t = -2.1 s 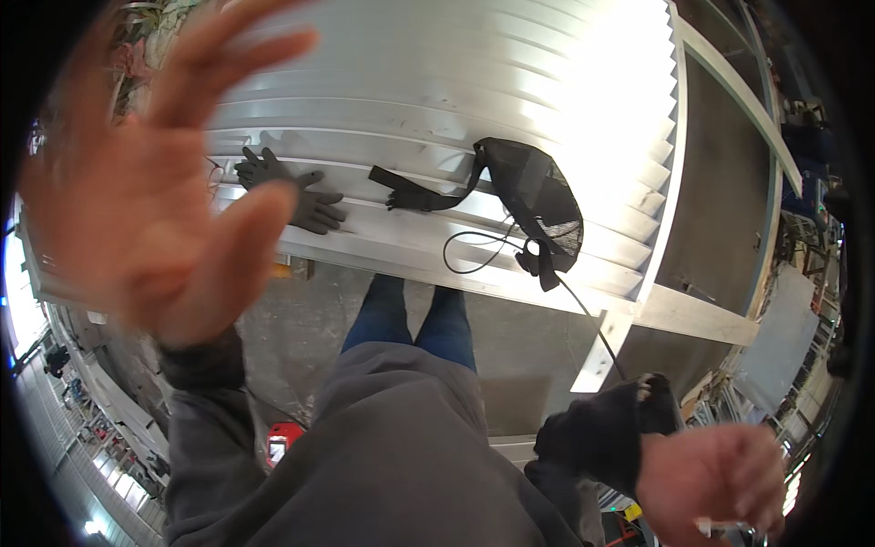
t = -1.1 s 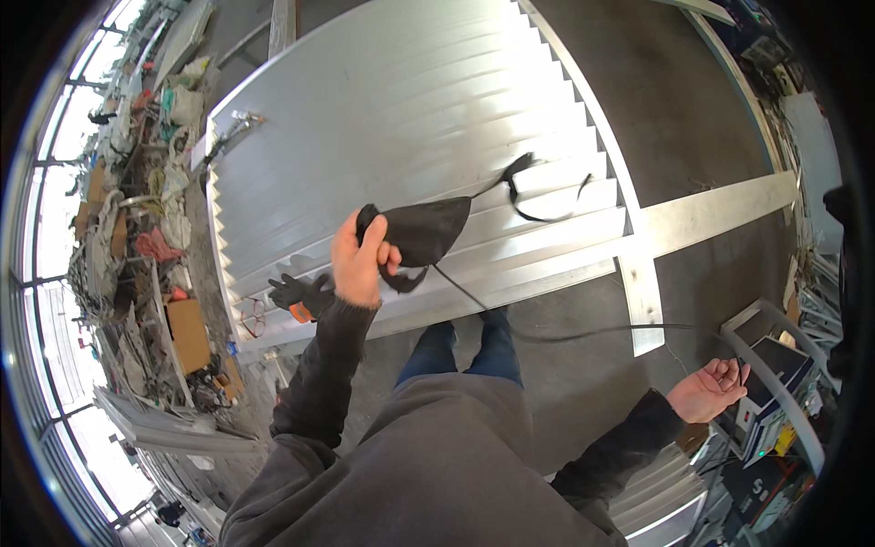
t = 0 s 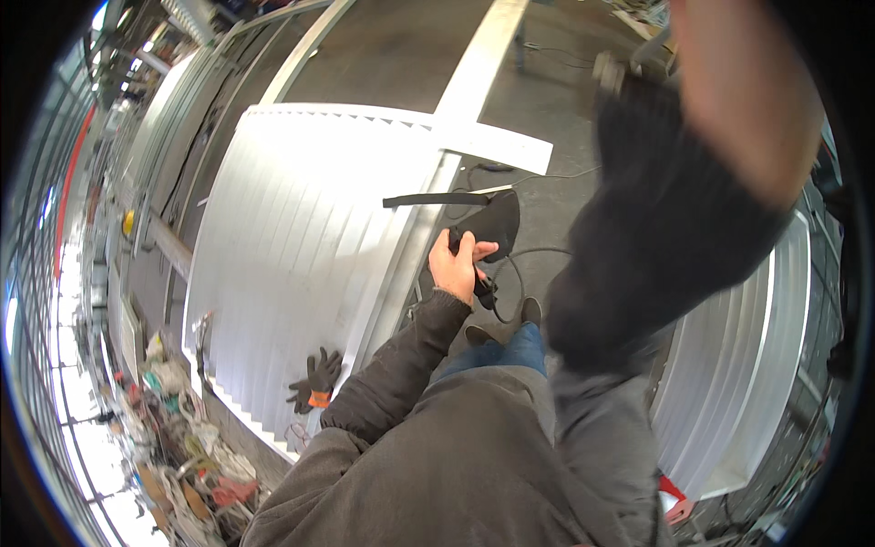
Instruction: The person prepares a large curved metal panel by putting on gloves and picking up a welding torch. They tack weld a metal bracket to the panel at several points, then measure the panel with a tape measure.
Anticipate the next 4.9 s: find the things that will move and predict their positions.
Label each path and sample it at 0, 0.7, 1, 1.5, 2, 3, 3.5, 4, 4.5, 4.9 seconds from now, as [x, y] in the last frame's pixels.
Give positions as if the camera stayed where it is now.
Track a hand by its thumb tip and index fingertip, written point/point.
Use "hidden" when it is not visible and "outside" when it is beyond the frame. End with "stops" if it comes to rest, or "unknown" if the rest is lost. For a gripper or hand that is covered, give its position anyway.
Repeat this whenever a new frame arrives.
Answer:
black waist pouch with straps: [489, 232] [588, 291] [618, 275] [636, 378] hidden hidden hidden hidden hidden hidden
left hand: [470, 232]/[471, 239] [610, 293]/[600, 282] [617, 302]/[611, 275] [402, 437]/[395, 441] [361, 375]/[359, 385] [651, 229]/[644, 241] [668, 205]/[668, 219] [697, 308]/[703, 319] [749, 266]/[754, 272] [749, 260]/[745, 258]
right hand: [567, 10]/[530, 27] [599, 298]/[595, 269] [637, 297]/[626, 284] [622, 410]/[624, 405] [592, 427]/[591, 426] [719, 386]/[713, 392] [749, 333]/[743, 342] [775, 303]/[771, 315] [789, 240]/[789, 231] [772, 230]/[769, 235]

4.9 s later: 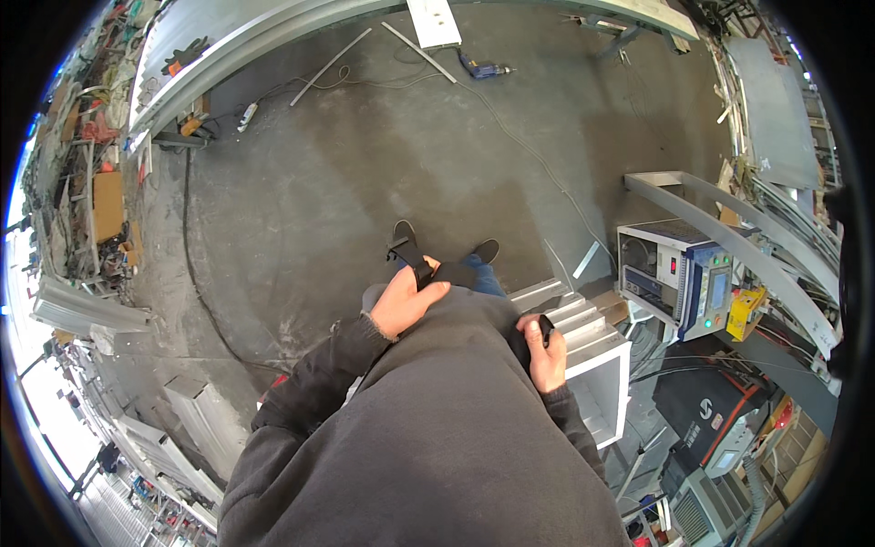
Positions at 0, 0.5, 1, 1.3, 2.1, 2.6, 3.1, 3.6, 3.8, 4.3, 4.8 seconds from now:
left hand: [445, 278]/[448, 272] [393, 237]/[405, 230] [378, 184]/[381, 186] [423, 271]/[439, 259] [576, 261]/[596, 259] [646, 195]/[656, 197] [655, 63]/[665, 75] [729, 128]/[730, 129] [725, 123]/[724, 125] [764, 158]/[759, 161] [761, 171]/[758, 172]
right hand: [531, 323]/[525, 325] [475, 295]/[473, 313] [452, 288]/[457, 302] [437, 294]/[450, 298] [566, 284]/[570, 279] [633, 209]/[636, 211] [695, 139]/[702, 144] [735, 157]/[735, 169] [748, 173]/[740, 179] [747, 160]/[746, 160] [761, 221]/[758, 220]

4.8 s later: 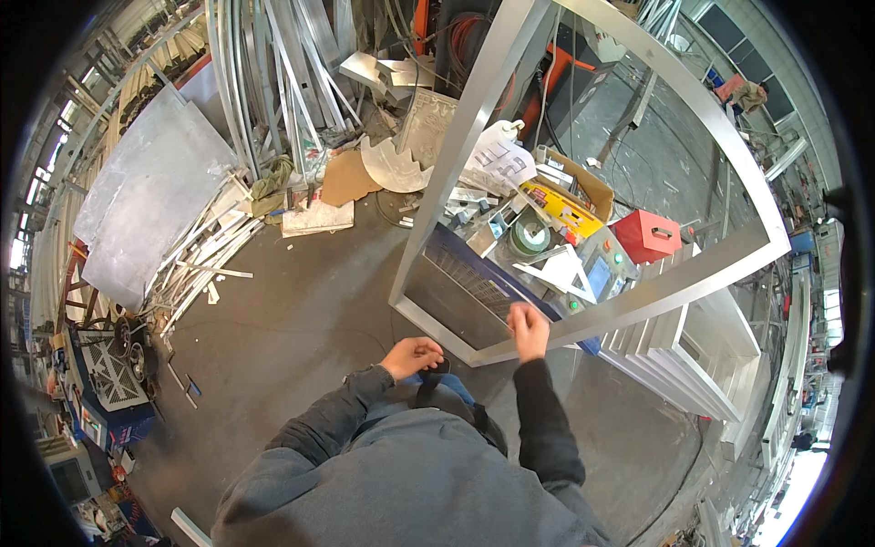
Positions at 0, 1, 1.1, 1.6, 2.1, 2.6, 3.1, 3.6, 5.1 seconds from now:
white paper sheet with drawings: [498, 159] [480, 135] [483, 138] [468, 153] [471, 110] stops
clear plastic water bottle: hidden [483, 101] [483, 101] [483, 101] [479, 98] [459, 66] outside [319, 9] outside
cream bottle lid: hidden [500, 119] [500, 119] [500, 119] [498, 118] [474, 87] outside [327, 12] [497, 17]
left hand: [437, 355]/[440, 354] [471, 162]/[480, 149] [477, 164]/[487, 152] [462, 206]/[481, 201] [484, 173]/[488, 153] [482, 143]/[483, 117] [376, 114]/[403, 75] [342, 173]/[405, 143] [359, 176]/[461, 129]
right hand: [516, 311]/[515, 313] [520, 208]/[522, 202] [521, 208]/[523, 203] [499, 192]/[505, 189] [522, 168]/[531, 169] [542, 185]/[551, 189] [363, 91]/[391, 58] [349, 147]/[380, 113] [447, 138]/[582, 43]

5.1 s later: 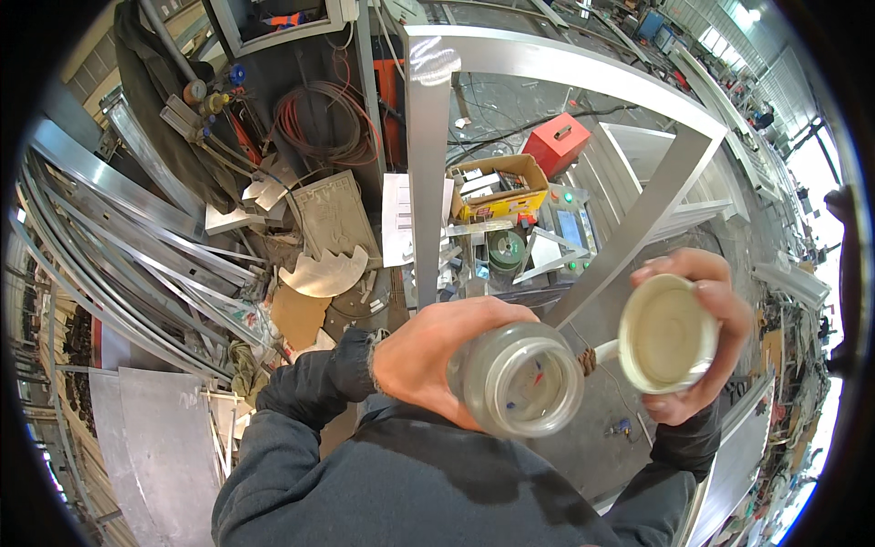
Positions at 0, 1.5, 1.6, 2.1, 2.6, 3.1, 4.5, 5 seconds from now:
clear plastic water bottle: [509, 377] hidden hidden hidden hidden hidden [623, 348] [619, 351]
cream bottle lid: [667, 334] hidden hidden hidden hidden hidden [711, 324] [663, 348]
left hand: [492, 425]/[536, 323] outside/[683, 395] outside/[686, 412] outside/[688, 460] outside/[722, 477] outside/[754, 474] [587, 394]/[622, 278] [601, 385]/[621, 307]

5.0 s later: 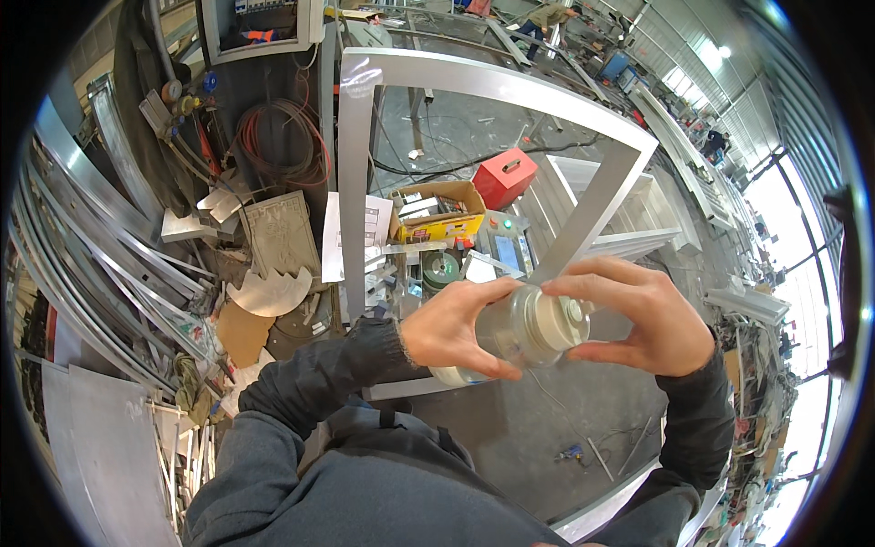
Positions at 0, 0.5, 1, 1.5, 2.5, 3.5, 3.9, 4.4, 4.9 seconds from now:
clear plastic water bottle: [520, 328] [528, 342] [481, 340] [346, 334] [249, 197] [359, 209] [363, 206] [363, 206] hidden
cream bottle lid: [563, 319] [559, 336] [492, 329] [343, 319] [244, 177] [357, 199] [360, 199] [360, 199] hidden
left hand: [513, 374]/[531, 298] [522, 387]/[538, 310] [488, 384]/[496, 311] [371, 380]/[360, 322] [276, 229]/[257, 206] [375, 234]/[365, 203] [341, 233]/[336, 212] [326, 375]/[322, 378] [485, 421]/[479, 418]
right hand: [576, 350]/[559, 295] [564, 323]/[570, 300] [526, 372]/[510, 301] [389, 355]/[398, 319] [386, 210]/[380, 196] [390, 245]/[387, 245] [411, 239]/[411, 224] [466, 393]/[468, 386] [518, 512]/[513, 511]

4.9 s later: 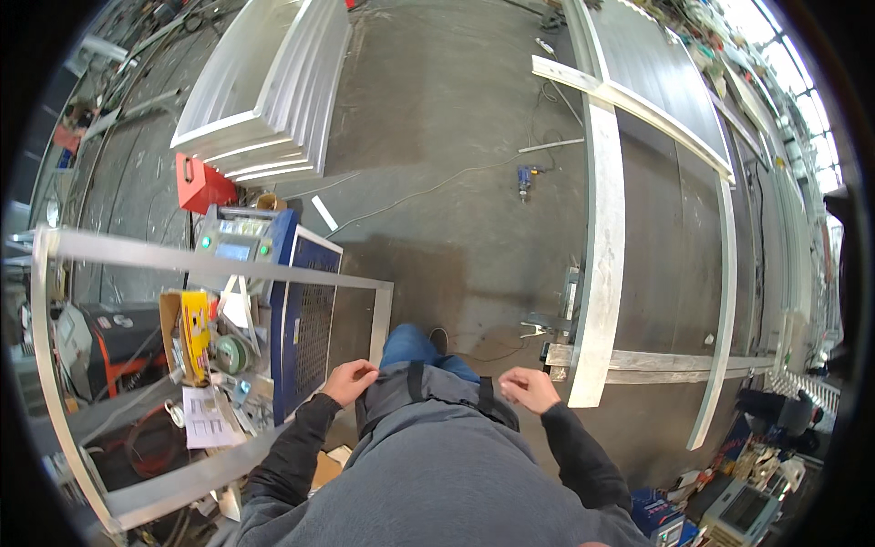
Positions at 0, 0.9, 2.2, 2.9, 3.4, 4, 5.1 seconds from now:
pair of black gloves with orange cuffs: hidden [592, 1] [592, 1] [592, 1] [592, 1] outside outside
left hand: [376, 377]/[376, 373] [445, 67]/[444, 76] outside outside outside outside outside
right hand: [504, 384]/[502, 385] [518, 74]/[515, 81] outside outside outside [580, 12]/[580, 14] outside

